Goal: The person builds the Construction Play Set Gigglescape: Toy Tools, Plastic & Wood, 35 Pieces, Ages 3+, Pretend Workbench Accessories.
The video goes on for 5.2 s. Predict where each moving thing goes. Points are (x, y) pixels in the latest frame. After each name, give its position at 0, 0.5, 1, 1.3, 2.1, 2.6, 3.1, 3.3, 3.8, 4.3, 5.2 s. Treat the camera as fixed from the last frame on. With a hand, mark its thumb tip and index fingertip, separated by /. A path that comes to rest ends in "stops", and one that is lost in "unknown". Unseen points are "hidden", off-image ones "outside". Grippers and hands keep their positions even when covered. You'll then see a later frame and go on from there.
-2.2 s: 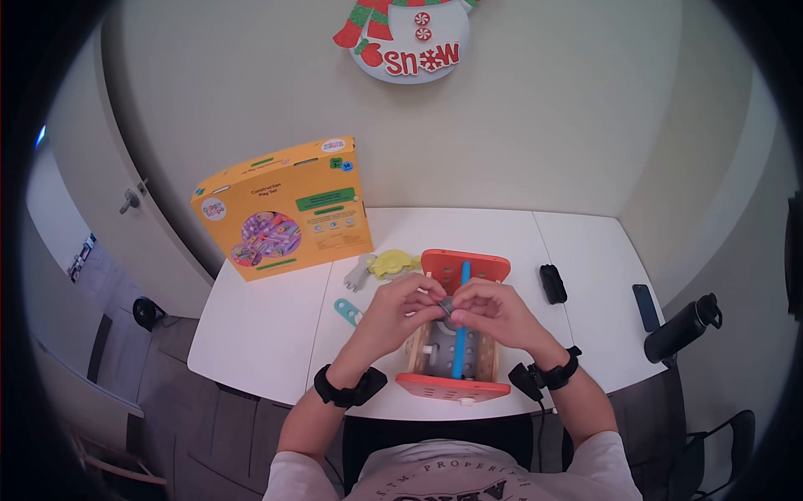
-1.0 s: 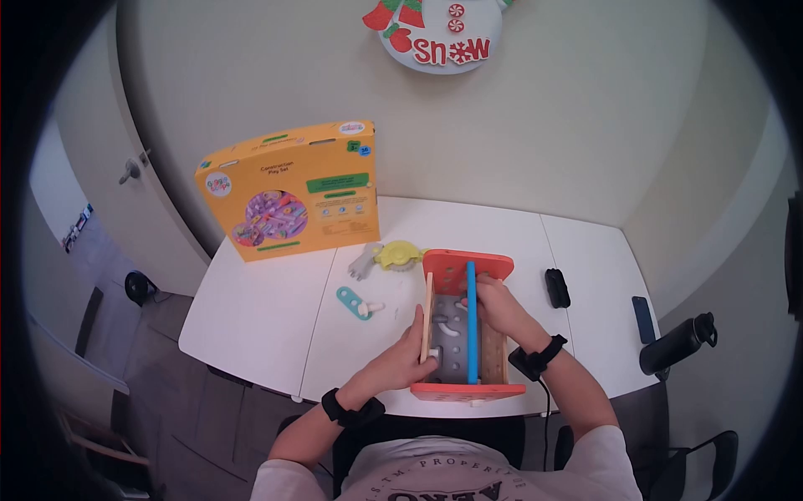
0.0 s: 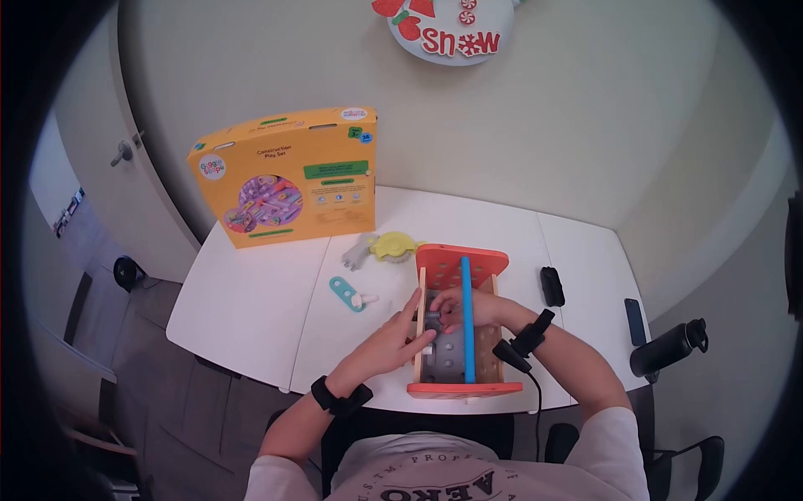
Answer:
right hand: (439, 327)/(430, 314) (440, 337)/(447, 327) (454, 355)/(435, 352) (455, 355)/(444, 351) (448, 345)/(440, 334) (446, 338)/(442, 322) (451, 314)/(449, 306) (448, 319)/(446, 312) (450, 368)/(444, 357) (452, 344)/(454, 331) (445, 323)/(443, 312)

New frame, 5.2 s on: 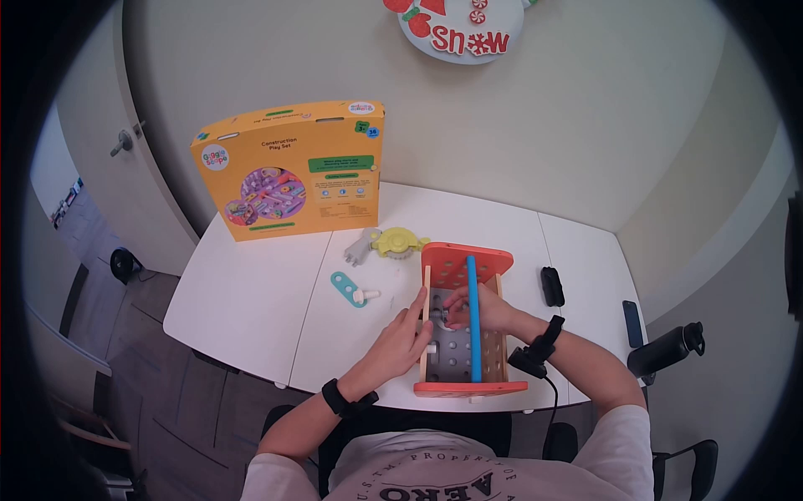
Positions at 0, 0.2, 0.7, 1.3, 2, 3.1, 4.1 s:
right hand: (447, 321)/(446, 309) (448, 320)/(445, 311) (445, 310)/(448, 310) (442, 308)/(445, 318) (440, 307)/(447, 320) (442, 305)/(442, 311) (443, 297)/(441, 295)

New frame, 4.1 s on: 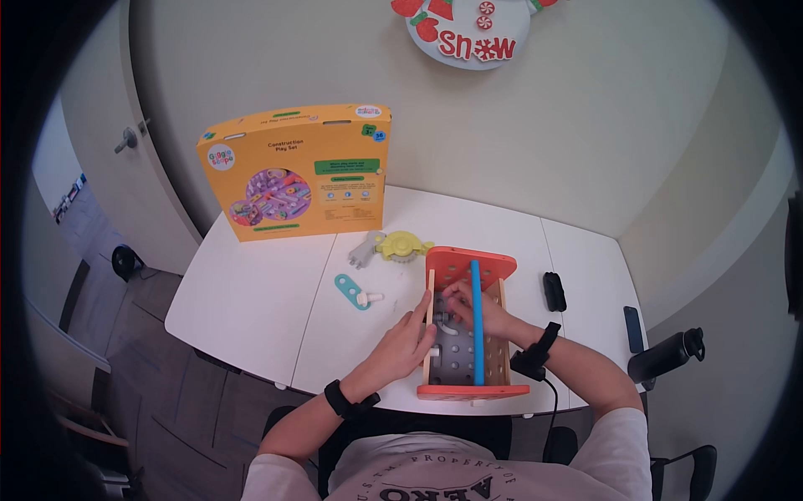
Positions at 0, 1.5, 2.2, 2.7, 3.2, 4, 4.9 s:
toy toolbox workbench with orange ends: (470, 331) (471, 330) (473, 330) (473, 330) (476, 329) (477, 296) (476, 288)
gray toy bolt: (439, 318) (436, 318) (437, 317) (427, 319) (430, 316) (448, 288) (501, 314)
left hand: (435, 328)/(425, 293) (438, 330)/(424, 294) (438, 330)/(422, 314) (440, 329)/(427, 340) (449, 341)/(439, 325) (450, 345)/(429, 264) (461, 326)/(506, 287)
right hand: (446, 301)/(445, 299) (456, 345)/(443, 307) (454, 351)/(440, 307) (488, 345)/(475, 333) (475, 330)/(478, 321) (520, 340)/(510, 309) (525, 355)/(523, 326)

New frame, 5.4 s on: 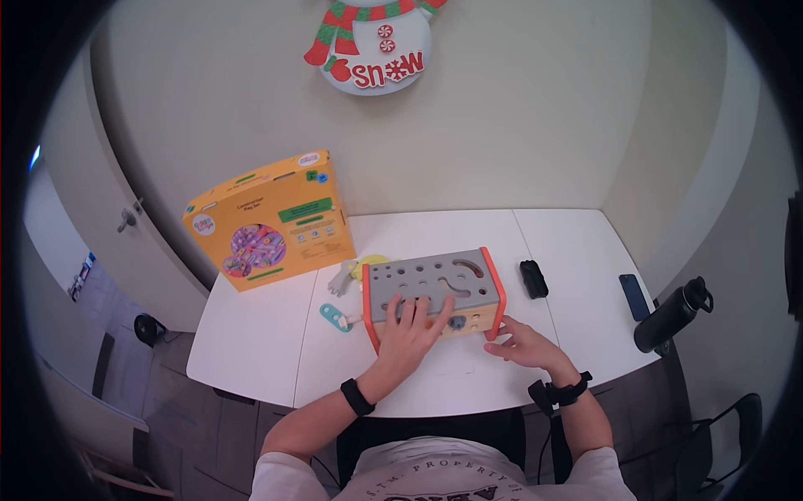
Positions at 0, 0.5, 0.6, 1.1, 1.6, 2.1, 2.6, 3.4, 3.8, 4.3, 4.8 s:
gray toy bolt: (457, 322) (466, 317) (471, 313) stops
yellow and gray toy circular saw: (365, 266) (365, 266) (365, 266) (365, 266) (365, 266) (365, 266) (370, 267) (387, 258) (393, 277) stops
white toy bolt: (349, 321) (349, 321) (349, 321) (349, 321) (345, 320) (365, 325) (367, 325) (367, 325) (367, 325) (367, 325) (355, 325)
left hand: (422, 327)/(449, 298) (436, 329)/(455, 295) (443, 328)/(458, 294) (363, 325)/(362, 303) (350, 329)/(344, 316) (370, 338)/(362, 327) (344, 283)/(340, 273) (383, 277)/(387, 236) (382, 287)/(381, 245) (356, 320)/(347, 293) (359, 336)/(355, 321)
right hand: (484, 348)/(488, 323) (496, 311)/(494, 300) (497, 305)/(493, 293) (489, 310)/(493, 288) (491, 313)/(495, 283) (491, 315)/(498, 281) (491, 316)/(497, 281) (490, 319)/(498, 282) (490, 319)/(500, 281) (495, 321)/(502, 280) (502, 319)/(508, 283)

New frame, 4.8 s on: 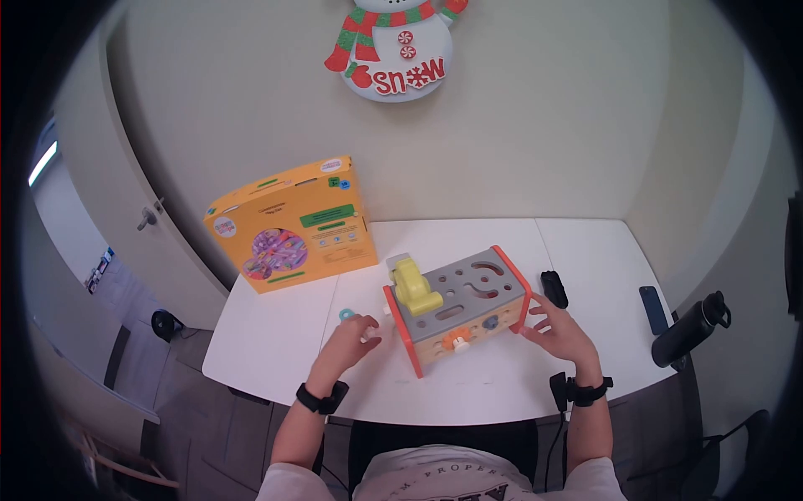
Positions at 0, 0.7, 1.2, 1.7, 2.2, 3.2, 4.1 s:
white toy bolt: (374, 332) (457, 363) (524, 268) (511, 276) (513, 267) (512, 276) (509, 276)
left hand: (377, 342)/(373, 328) (463, 377)/(464, 351) (417, 344)/(415, 326) (415, 360)/(418, 342) (421, 362)/(422, 344) (425, 362)/(422, 342) (412, 364)/(423, 343)
right hand: (520, 331)/(528, 294) (467, 376)/(458, 346) (518, 282)/(524, 254) (506, 286)/(512, 262) (507, 287)/(507, 278) (508, 279)/(511, 265) (509, 280)/(508, 267)

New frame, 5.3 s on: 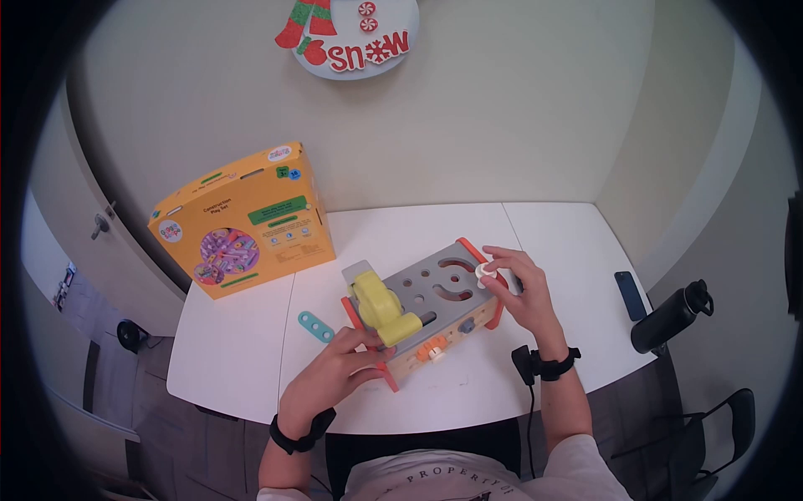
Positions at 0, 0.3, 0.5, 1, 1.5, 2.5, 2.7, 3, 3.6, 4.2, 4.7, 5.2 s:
right hand: (482, 280)/(486, 266) (475, 280)/(486, 265) (483, 283)/(488, 266) (481, 276)/(495, 264) (482, 283)/(484, 260) (483, 284)/(486, 259) (473, 283)/(483, 257) (487, 284)/(488, 253) (475, 283)/(486, 253) (481, 274)/(491, 248) (488, 273)/(488, 256) (483, 276)/(484, 269)

